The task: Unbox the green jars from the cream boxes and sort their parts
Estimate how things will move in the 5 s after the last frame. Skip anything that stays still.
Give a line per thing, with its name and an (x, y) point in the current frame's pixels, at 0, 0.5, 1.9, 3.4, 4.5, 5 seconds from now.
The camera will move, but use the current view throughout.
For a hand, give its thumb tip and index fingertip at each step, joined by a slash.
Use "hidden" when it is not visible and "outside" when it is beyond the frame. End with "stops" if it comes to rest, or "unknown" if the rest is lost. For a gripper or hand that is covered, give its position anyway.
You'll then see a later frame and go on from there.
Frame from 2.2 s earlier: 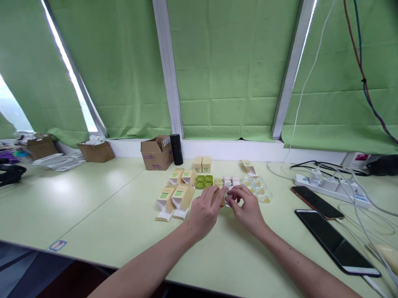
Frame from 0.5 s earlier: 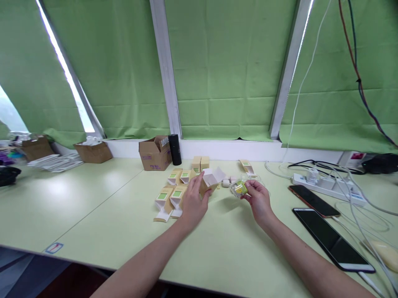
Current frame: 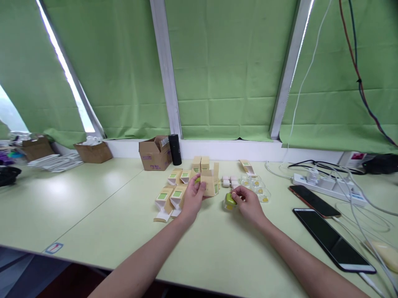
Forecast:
cream box with green label: (208, 183) (210, 181) (225, 186) (224, 188) (225, 186) (225, 190)
left hand: (206, 180)/(202, 175) (202, 180)/(207, 179) (211, 189)/(215, 183) (220, 203)/(216, 187) (218, 193)/(217, 186) (227, 206)/(216, 184)
right hand: (232, 193)/(232, 197) (231, 197)/(230, 201) (232, 188)/(227, 187) (229, 189)/(227, 188) (230, 187)/(230, 188) (230, 187)/(232, 188)

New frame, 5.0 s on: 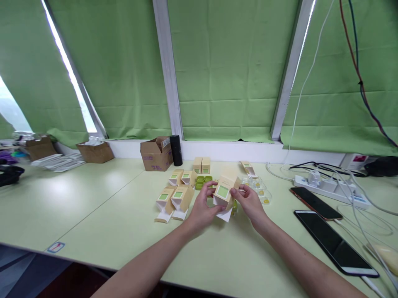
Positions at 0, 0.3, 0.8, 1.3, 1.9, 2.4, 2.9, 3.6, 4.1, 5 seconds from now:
cream box with green label: (226, 191) (225, 190) (227, 193) (227, 195) (226, 189) (226, 195) (218, 166) (233, 169) (233, 167) (238, 168)
left hand: (228, 207)/(217, 185) (221, 200)/(216, 184) (219, 197)/(219, 184) (220, 194)/(216, 197) (215, 194)/(213, 193) (211, 199)/(215, 201) (214, 169)/(209, 170) (232, 163)/(225, 163) (234, 172)/(231, 168) (225, 166)/(229, 163)
right hand: (231, 188)/(233, 189) (230, 189)/(233, 188) (230, 188)/(237, 188) (230, 190)/(237, 190) (233, 191)/(235, 189) (239, 193)/(238, 188) (238, 188)/(238, 187) stops

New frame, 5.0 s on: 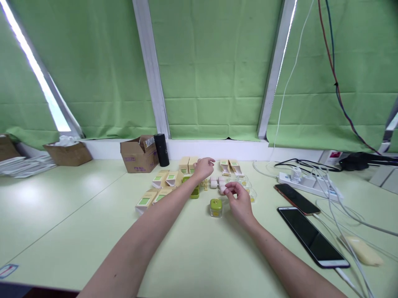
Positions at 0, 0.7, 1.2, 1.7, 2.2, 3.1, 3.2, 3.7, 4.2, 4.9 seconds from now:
green jar lid: (216, 204) (216, 203) (209, 192) (214, 191) (212, 191) (210, 196) (211, 196) (208, 196) (201, 187) (195, 185)
clear jar base: (216, 213) (216, 212) (213, 196) (217, 196) (216, 196) (214, 200) (215, 200) (214, 198) (213, 196) (229, 179)
left hand: (212, 166)/(216, 163) (213, 213)/(217, 199) (209, 194)/(207, 186) (205, 189)/(210, 189) (205, 190)/(207, 188) (206, 193)/(205, 195) (205, 194)/(205, 196) (203, 192)/(204, 195) (197, 183)/(194, 186) (192, 181)/(190, 185)
right hand: (225, 188)/(226, 187) (225, 198)/(222, 191) (214, 198)/(213, 192) (223, 189)/(215, 192) (219, 194)/(218, 185) (211, 205)/(215, 184) (211, 206)/(214, 185) (213, 203)/(215, 185) (215, 203)/(216, 185) (233, 186)/(230, 184)

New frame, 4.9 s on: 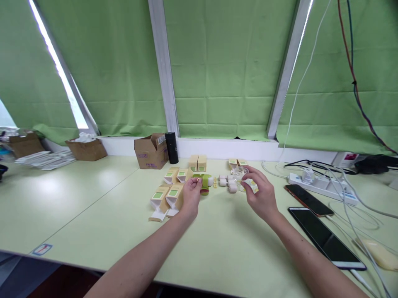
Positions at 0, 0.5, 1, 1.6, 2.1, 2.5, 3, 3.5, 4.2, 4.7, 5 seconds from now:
green jar lid: (206, 181) (206, 182) (206, 182) (210, 185) (216, 194) (220, 192) (224, 189) (225, 188) (219, 191) stops
clear jar base: (241, 176) (245, 189) (246, 191) hidden hidden hidden hidden hidden hidden hidden hidden
white inner jar cup: (211, 182) (211, 182) (212, 181) (215, 185) (221, 194) (225, 192) (230, 189) (231, 188) (225, 192) stops
left hand: (204, 177)/(201, 181) (205, 177)/(202, 181) (205, 179)/(202, 182) (210, 184)/(206, 187) (216, 192)/(212, 194) (214, 183)/(214, 193) (209, 180)/(209, 190) (210, 181)/(207, 186) (224, 194)/(223, 186) (223, 195)/(225, 187) (224, 196)/(226, 189)
right hand: (245, 182)/(242, 181) (252, 191)/(248, 193) (254, 194)/(251, 195) (232, 195)/(225, 186) (229, 198)/(218, 191) (227, 196)/(223, 187) (230, 189)/(226, 187) (229, 189)/(228, 185) (227, 196)/(223, 187) stops

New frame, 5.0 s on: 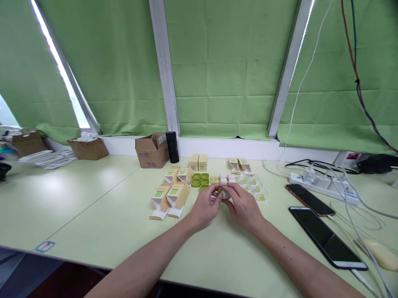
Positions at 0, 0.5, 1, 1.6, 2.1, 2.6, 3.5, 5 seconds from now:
green jar lid: (220, 191) (220, 191) (220, 191) (221, 188) (214, 181) (213, 180) stops
white inner jar cup: (225, 194) (225, 193) (226, 191) (228, 188) (236, 181) (238, 181) (223, 186) (224, 188)
left hand: (224, 195)/(226, 188) (222, 195)/(227, 189) (225, 198)/(225, 186) (225, 193)/(221, 184) (216, 185)/(213, 176) (214, 182)/(209, 174) stops
right hand: (226, 197)/(221, 188) (227, 196)/(220, 186) (227, 195)/(223, 186) (229, 187)/(228, 183) (241, 179)/(236, 181) (239, 181)/(237, 176) (227, 188)/(220, 183) (237, 188)/(232, 187)

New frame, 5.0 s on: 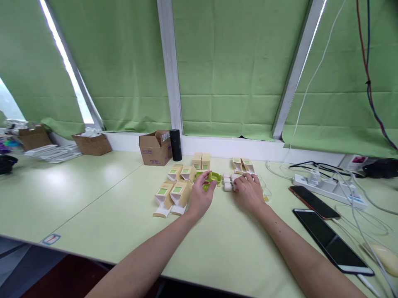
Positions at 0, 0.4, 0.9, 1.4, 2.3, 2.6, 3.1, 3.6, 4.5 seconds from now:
green jar lid: (215, 178) (218, 179) (226, 185) (230, 186) (232, 189) (231, 189) (232, 190) (230, 190) (231, 186)
left hand: (216, 180)/(211, 172) (221, 184)/(215, 174) (230, 191)/(222, 184) (230, 189)/(229, 189) (225, 189)/(226, 184) (225, 190)/(226, 186) (225, 191)/(226, 188) (223, 190)/(225, 191) (222, 188)/(222, 180)
right hand: (240, 188)/(235, 187) (233, 186)/(228, 176) (228, 195)/(229, 179) (231, 193)/(232, 180) (230, 195)/(232, 184) (230, 195)/(231, 184) (231, 196)/(230, 183) (229, 197)/(229, 184) (231, 190)/(229, 179)

